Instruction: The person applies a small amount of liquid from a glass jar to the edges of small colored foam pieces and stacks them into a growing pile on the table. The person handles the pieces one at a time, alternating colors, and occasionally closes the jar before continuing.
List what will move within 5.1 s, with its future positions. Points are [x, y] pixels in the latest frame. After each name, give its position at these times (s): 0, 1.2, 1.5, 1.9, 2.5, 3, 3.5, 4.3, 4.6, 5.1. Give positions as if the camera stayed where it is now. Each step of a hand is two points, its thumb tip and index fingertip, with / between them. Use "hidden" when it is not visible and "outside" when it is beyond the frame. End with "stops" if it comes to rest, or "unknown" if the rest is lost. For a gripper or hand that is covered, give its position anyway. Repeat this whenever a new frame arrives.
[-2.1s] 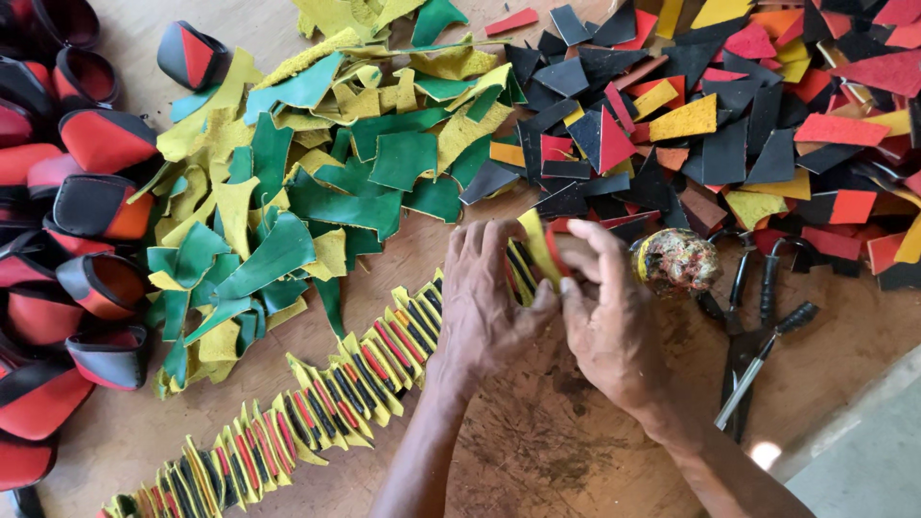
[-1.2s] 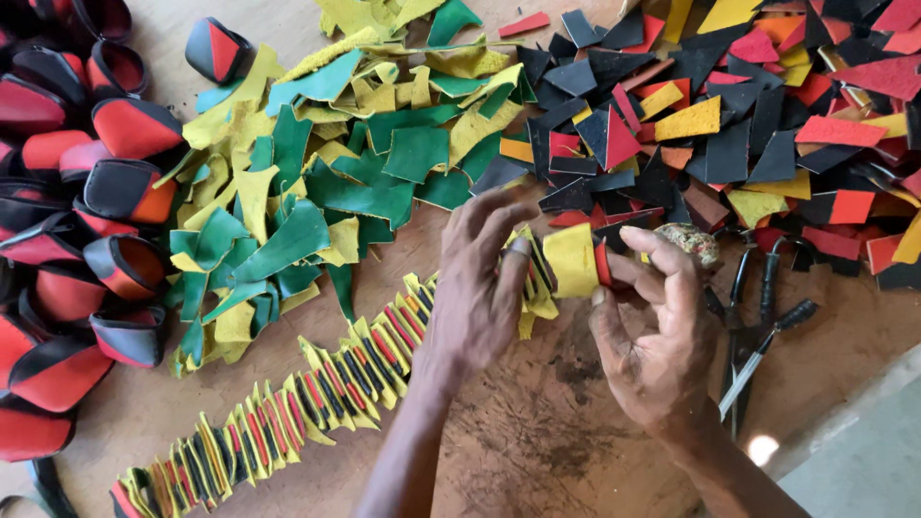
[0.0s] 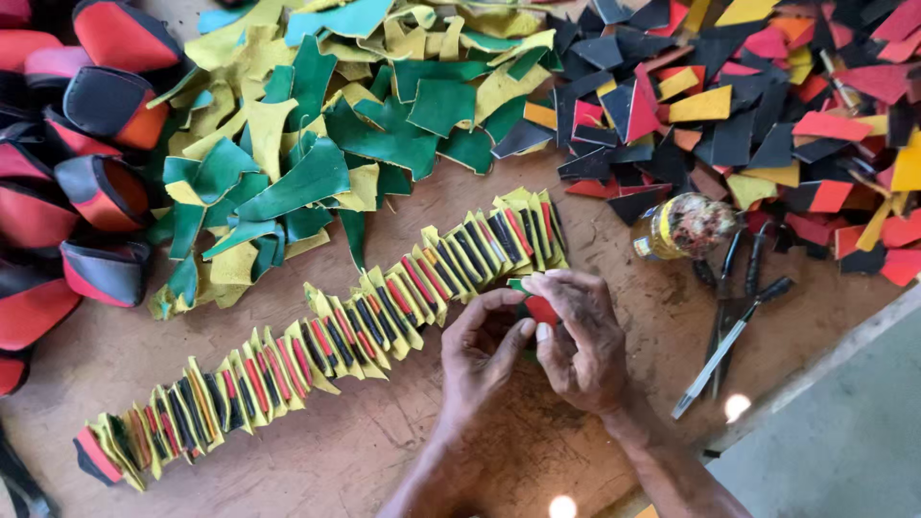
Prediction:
green piece with yellow back: [524, 298] [529, 282] [545, 302] [558, 298] [552, 307] [534, 275] [560, 286] [563, 294] [561, 303] [555, 305]
red and black piece: [541, 311] [542, 304] [551, 326] [566, 330] [521, 354] [545, 320] [545, 322] [538, 338] [536, 336] [529, 342]
left hand: [531, 324]/[521, 295] [539, 320]/[530, 289] [543, 328]/[536, 310] [538, 342]/[547, 330] [510, 352]/[510, 317] [529, 326]/[521, 294] [525, 322]/[504, 289] [518, 337]/[484, 304] [514, 330]/[477, 299] [501, 331]/[473, 294]
right hand: [545, 323]/[542, 277] [548, 306]/[537, 276] [559, 303]/[556, 258] [568, 282]/[560, 266] [580, 277]/[592, 256] [548, 292]/[550, 277] [554, 314]/[553, 285] [551, 321]/[545, 300] [540, 324]/[538, 306] [533, 327]/[532, 305]

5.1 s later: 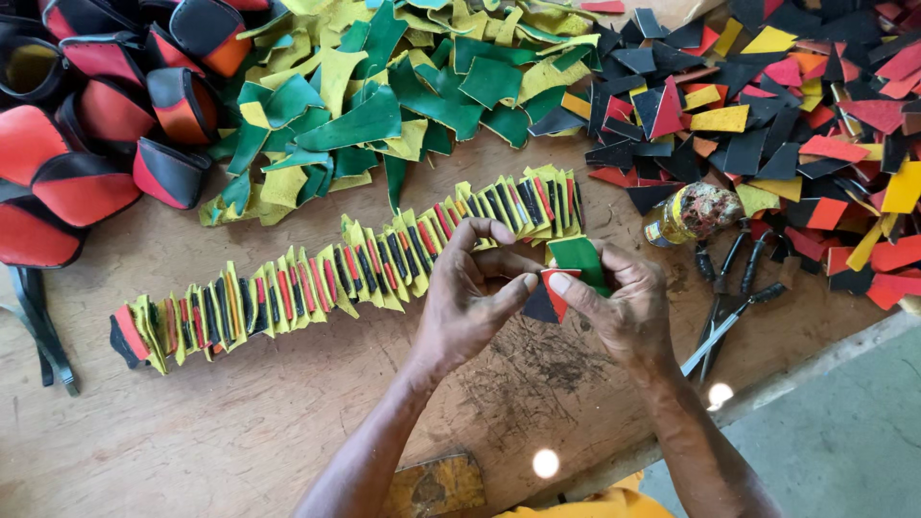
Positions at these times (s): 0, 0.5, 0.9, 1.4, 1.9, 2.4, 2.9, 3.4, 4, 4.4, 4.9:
green piece with yellow back: [578, 265] [582, 254] [590, 244] [547, 278] [534, 274] [521, 270] [521, 267] [521, 266] [521, 266] [518, 268] [522, 285]
red and black piece: [551, 294] [549, 286] [539, 282] [493, 279] [486, 277] [487, 271] [487, 270] [487, 270] [489, 270] [488, 271] [492, 286]
left hand: [528, 279]/[508, 242] [524, 267]/[518, 237] [533, 293]/[531, 265] [501, 287]/[494, 258] [490, 283]/[489, 256] [489, 281]/[487, 253] [488, 280]/[488, 251] [489, 280]/[490, 252] [491, 282]/[489, 254] [490, 279]/[491, 253] [494, 279]/[499, 264]
right hand: [556, 281]/[556, 264] [557, 267]/[554, 258] [599, 239]/[575, 230] [550, 291]/[547, 253] [548, 277]/[541, 248] [538, 276]/[534, 243] [537, 273]/[533, 240] [536, 270]/[532, 237] [536, 271]/[532, 237] [532, 272]/[528, 240] [524, 277]/[522, 264]

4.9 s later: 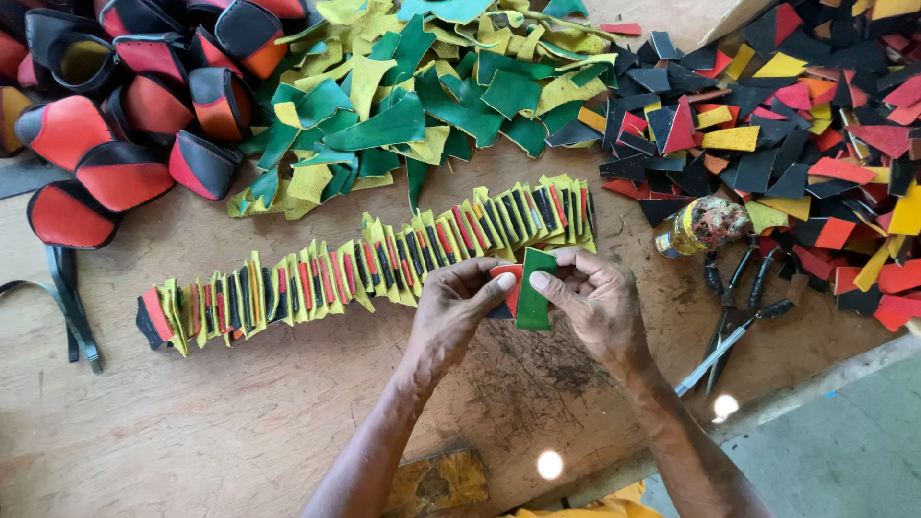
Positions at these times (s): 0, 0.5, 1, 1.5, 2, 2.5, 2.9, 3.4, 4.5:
green piece with yellow back: [535, 289] [532, 292] [528, 296] [538, 295] [541, 281] [534, 278] [540, 271] stops
left hand: [508, 282]/[514, 268] [506, 280]/[511, 270] [509, 284]/[513, 278] [517, 289]/[522, 279] [513, 292]/[508, 247] [511, 290]/[503, 243] [518, 293]/[507, 247] [518, 299]/[504, 254] [518, 308]/[509, 258]
right hand: [538, 281]/[537, 270] [535, 285]/[535, 270] [531, 286]/[528, 277] [530, 281]/[526, 273] [545, 292]/[538, 287] [534, 300]/[531, 288] [541, 288]/[538, 275] [538, 303]/[533, 274] [539, 308]/[530, 272]

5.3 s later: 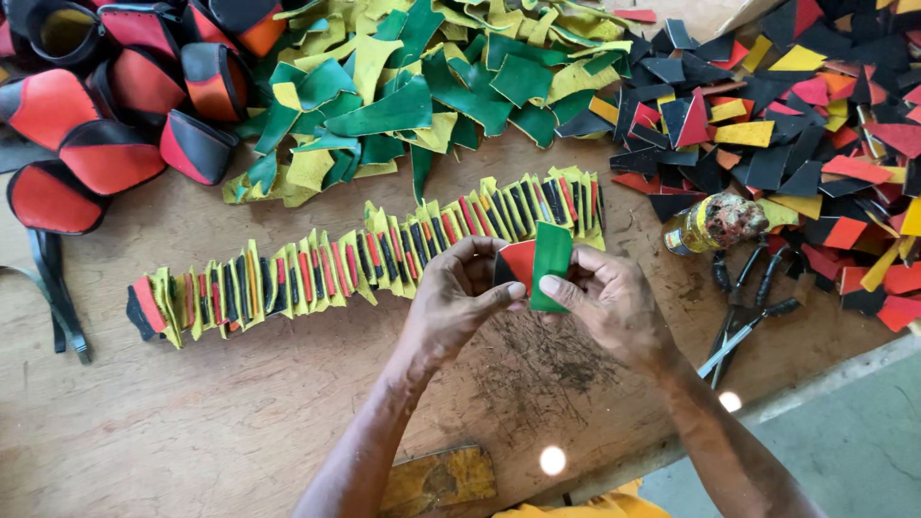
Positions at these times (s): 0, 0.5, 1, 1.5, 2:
green piece with yellow back: [551, 266] [540, 272] [559, 294] [554, 307] [543, 272]
red and black piece: [515, 266] [511, 276] [524, 295] [525, 312] [513, 277]
left hand: [520, 288]/[512, 253] [528, 295]/[528, 263] [532, 290]/[538, 278] [527, 283]/[534, 277] [532, 300]/[526, 260]
right hand: [545, 285]/[534, 268] [538, 282]/[533, 271] [559, 287]/[553, 282] [545, 284]/[545, 287] [553, 291]/[543, 290]

